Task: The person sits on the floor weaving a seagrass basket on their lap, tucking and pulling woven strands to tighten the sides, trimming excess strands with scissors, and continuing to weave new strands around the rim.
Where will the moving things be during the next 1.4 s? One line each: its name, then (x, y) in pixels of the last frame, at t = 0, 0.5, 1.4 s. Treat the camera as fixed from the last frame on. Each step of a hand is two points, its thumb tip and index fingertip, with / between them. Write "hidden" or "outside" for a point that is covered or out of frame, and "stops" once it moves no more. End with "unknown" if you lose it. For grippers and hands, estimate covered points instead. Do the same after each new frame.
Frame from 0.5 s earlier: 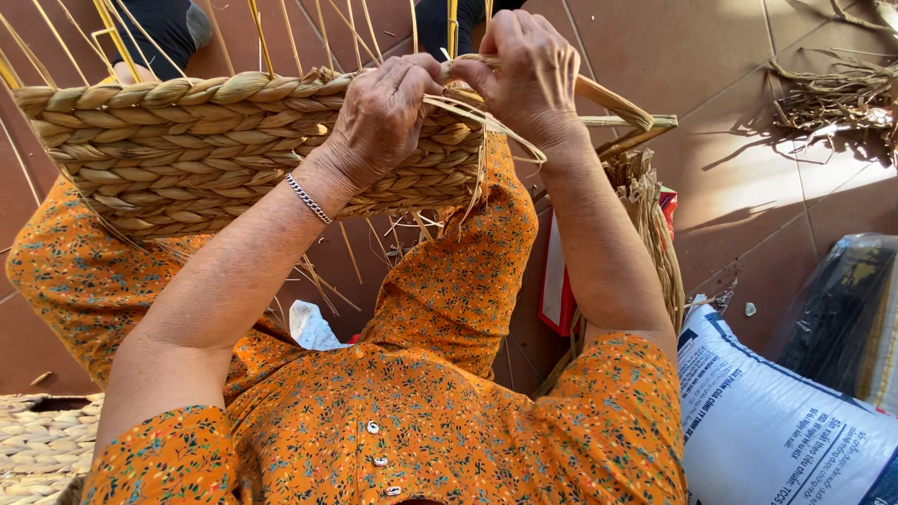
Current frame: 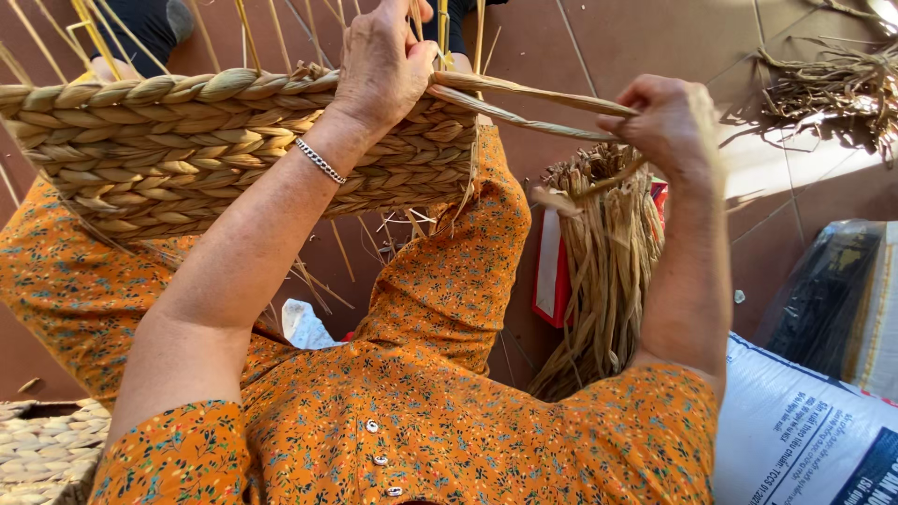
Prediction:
long seagrass weaving strands: (568, 109) (620, 103) (523, 89)
left hand: (424, 40)/(419, 21) (410, 45)/(392, 46) (450, 72)/(440, 66)
right hand: (605, 110)/(614, 105) (789, 100)/(814, 83) (597, 54)/(599, 24)

